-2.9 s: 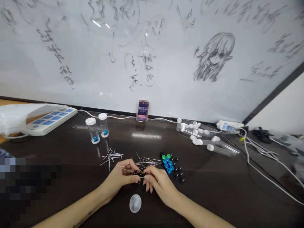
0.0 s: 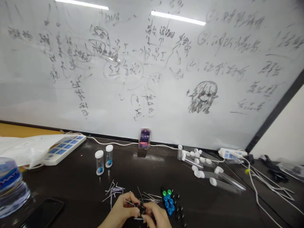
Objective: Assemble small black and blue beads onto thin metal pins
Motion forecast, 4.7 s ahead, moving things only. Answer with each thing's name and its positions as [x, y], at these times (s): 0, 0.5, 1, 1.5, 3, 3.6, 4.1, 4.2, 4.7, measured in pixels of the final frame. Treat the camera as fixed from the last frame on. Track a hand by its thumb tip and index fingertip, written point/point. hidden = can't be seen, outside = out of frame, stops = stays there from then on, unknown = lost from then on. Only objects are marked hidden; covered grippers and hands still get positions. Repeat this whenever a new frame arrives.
black beads on a thin metal pin: [142, 209] [143, 201] [141, 202] [141, 203] [141, 204] [141, 204] [142, 206] [142, 206] [141, 204]
left hand: [140, 214]/[136, 206] [143, 206]/[140, 199] [139, 204]/[138, 199] [139, 205]/[138, 201] [140, 207]/[138, 202] [140, 208]/[138, 201] [142, 212]/[139, 205] [141, 210]/[139, 203] [139, 205]/[138, 200]
right hand: [143, 216]/[143, 212] [150, 196]/[144, 205] [145, 204]/[142, 203] [143, 206]/[142, 206] [143, 206]/[142, 206] [143, 208]/[143, 209] [146, 202]/[145, 211] [148, 201]/[144, 206] [143, 206]/[143, 204]

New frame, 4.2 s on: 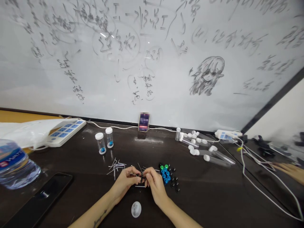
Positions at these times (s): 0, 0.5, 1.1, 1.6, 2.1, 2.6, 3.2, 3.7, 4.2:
right hand: [147, 173]/[144, 177] [143, 177]/[142, 175] [144, 175]/[145, 180] [143, 178]/[144, 178] stops

